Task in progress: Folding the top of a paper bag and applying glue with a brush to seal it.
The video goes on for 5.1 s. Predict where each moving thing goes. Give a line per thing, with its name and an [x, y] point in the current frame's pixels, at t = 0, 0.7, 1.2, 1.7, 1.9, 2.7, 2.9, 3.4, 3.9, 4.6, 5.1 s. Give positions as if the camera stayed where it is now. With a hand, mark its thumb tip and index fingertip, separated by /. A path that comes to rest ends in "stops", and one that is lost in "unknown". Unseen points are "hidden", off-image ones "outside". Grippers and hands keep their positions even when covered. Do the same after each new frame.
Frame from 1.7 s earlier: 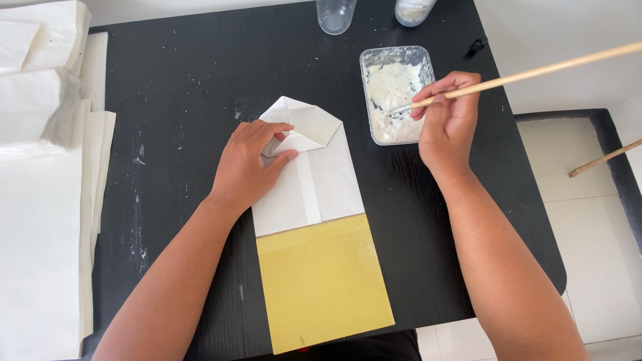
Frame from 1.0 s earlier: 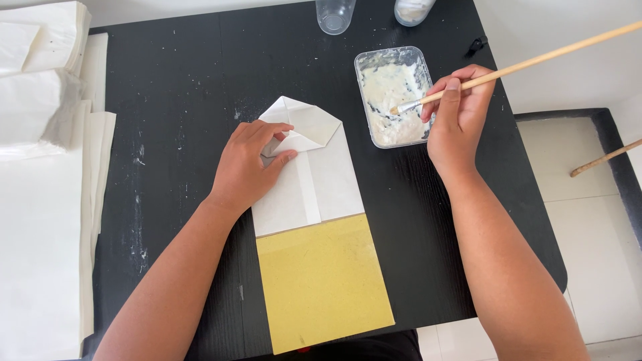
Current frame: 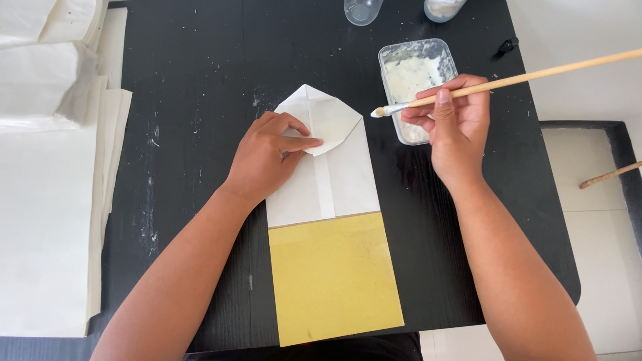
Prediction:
long wooden glue brush: [517, 79] [473, 99] [440, 98] [416, 104] [411, 102] [411, 101] [406, 106] [419, 97] [423, 92] [409, 99] [415, 105]
left hand: [302, 149]/[318, 142] [313, 149]/[312, 152] [315, 156]/[311, 130] [327, 173]/[306, 117] [331, 170]/[299, 110] [329, 168]/[293, 102] stops
right hand: [447, 88]/[449, 85] [418, 110]/[427, 102] [373, 108]/[383, 93] [358, 122]/[365, 110] [354, 126]/[359, 115] [350, 129]/[355, 126] [343, 131]/[348, 126] [353, 134]/[359, 131] [359, 131]/[365, 127] [341, 132]/[347, 127] [341, 133]/[348, 128]

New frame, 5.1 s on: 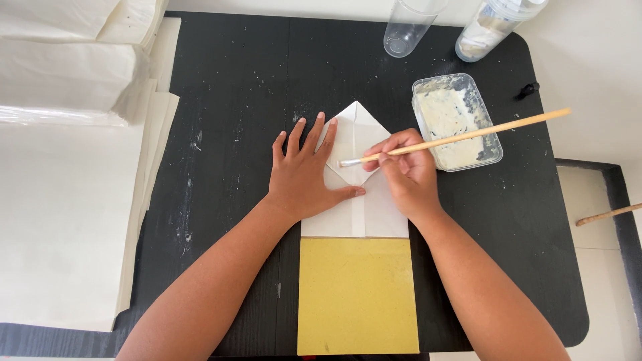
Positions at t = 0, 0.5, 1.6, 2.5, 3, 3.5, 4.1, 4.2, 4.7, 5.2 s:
long wooden glue brush: [454, 138] [465, 124] [475, 120] [455, 115] [483, 109] [491, 112] [491, 111] [485, 110] [467, 114] [477, 112]
left hand: [365, 192]/[335, 122] [367, 191]/[335, 123] [356, 200]/[356, 174] stops
right hand: [381, 156]/[388, 152] [398, 146]/[406, 140] [408, 149]/[412, 142] [403, 146]/[406, 141] [415, 140]/[419, 136] [415, 141]/[419, 137] [416, 139]/[421, 135] [413, 141]/[418, 138] [401, 147]/[403, 144] [405, 144]/[409, 142]

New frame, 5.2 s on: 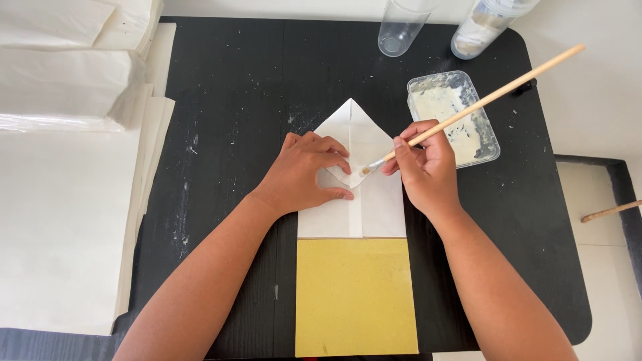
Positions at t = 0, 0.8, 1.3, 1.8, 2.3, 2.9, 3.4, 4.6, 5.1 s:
long wooden glue brush: [472, 108] [489, 137] [456, 141] stops
left hand: [350, 200]/[348, 174] [352, 195]/[352, 173] [351, 194]/[353, 169] [338, 177]/[347, 161] [346, 161]/[349, 147] [348, 170]/[348, 153] [343, 172]/[339, 151] [338, 164]/[344, 149] [334, 161]/[332, 154]
right hand: [401, 142]/[405, 139] [487, 111]/[471, 93] [482, 129]/[453, 106] [391, 174]/[366, 154] [369, 162]/[370, 131] [363, 173]/[363, 162] [368, 172]/[372, 158] [362, 176]/[364, 151] [364, 173]/[372, 144]

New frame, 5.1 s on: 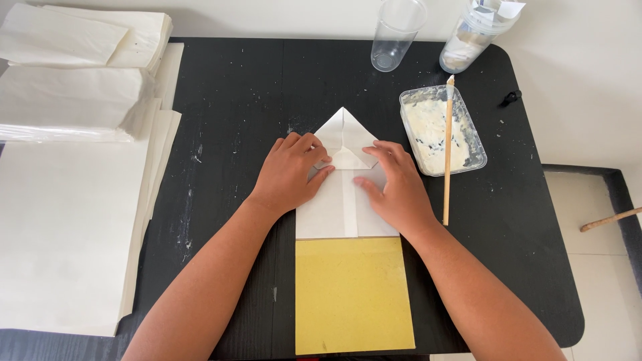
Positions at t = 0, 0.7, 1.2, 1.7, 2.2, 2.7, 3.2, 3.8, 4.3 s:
left hand: [329, 169]/[327, 162] [339, 175]/[343, 156] [321, 178]/[322, 171] [323, 169]/[327, 163] [327, 169]/[320, 168] [336, 176]/[336, 159] [342, 184]/[342, 162] [332, 178]/[326, 150] [340, 184]/[339, 165]
right hand: [357, 180]/[364, 152] [358, 179]/[351, 160] [361, 179]/[356, 164] [351, 183]/[362, 147] [353, 180]/[362, 159] [349, 182]/[359, 155] [351, 186]/[355, 164] [353, 188]/[357, 165] [350, 192]/[354, 165]

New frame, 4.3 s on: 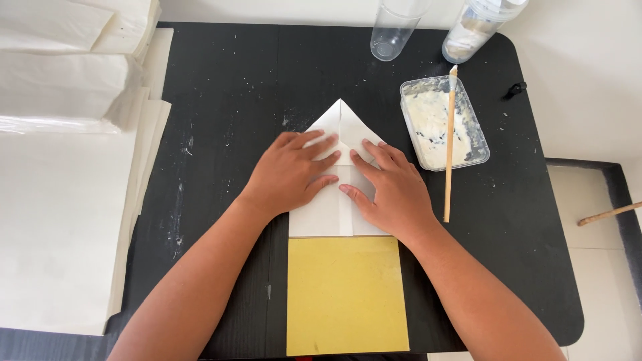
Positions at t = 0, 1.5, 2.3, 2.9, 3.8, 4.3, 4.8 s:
long wooden glue brush: [450, 143] [453, 142] [530, 109] [555, 136] [541, 149] [540, 145] [551, 107]
left hand: [337, 178]/[337, 159] [363, 207]/[367, 161] [358, 204]/[369, 157] [363, 206]/[366, 162] stops
right hand: [348, 187]/[352, 159] [444, 125]/[450, 119] [525, 100]/[512, 101] [479, 111]/[493, 108] [459, 130]/[468, 117] [459, 133]/[464, 118] [467, 116]/[467, 114]

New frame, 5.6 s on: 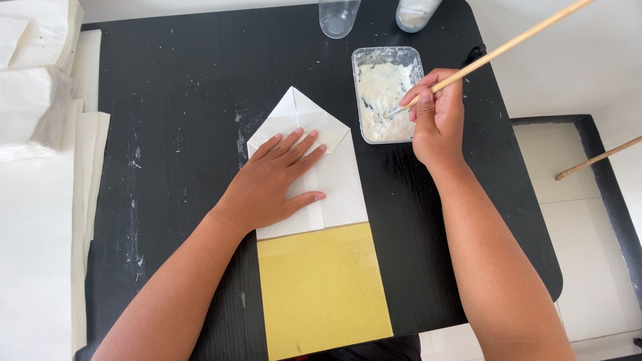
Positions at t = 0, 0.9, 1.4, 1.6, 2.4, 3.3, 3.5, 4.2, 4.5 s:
long wooden glue brush: [492, 56] [498, 57] [444, 82] [414, 90] [446, 82] [409, 112] [417, 108] [422, 109] [433, 115]
white and yellow paper bag: [313, 227] [313, 227] [312, 228] [313, 226] [335, 268] [342, 272] stops
right hand: [430, 86]/[425, 86] [426, 76]/[432, 83] [428, 80]/[421, 88] [407, 88]/[399, 94] [404, 84]/[411, 82] [329, 142]/[335, 125] [334, 137]/[341, 121] [339, 136]/[345, 121] [349, 125]/[354, 114]

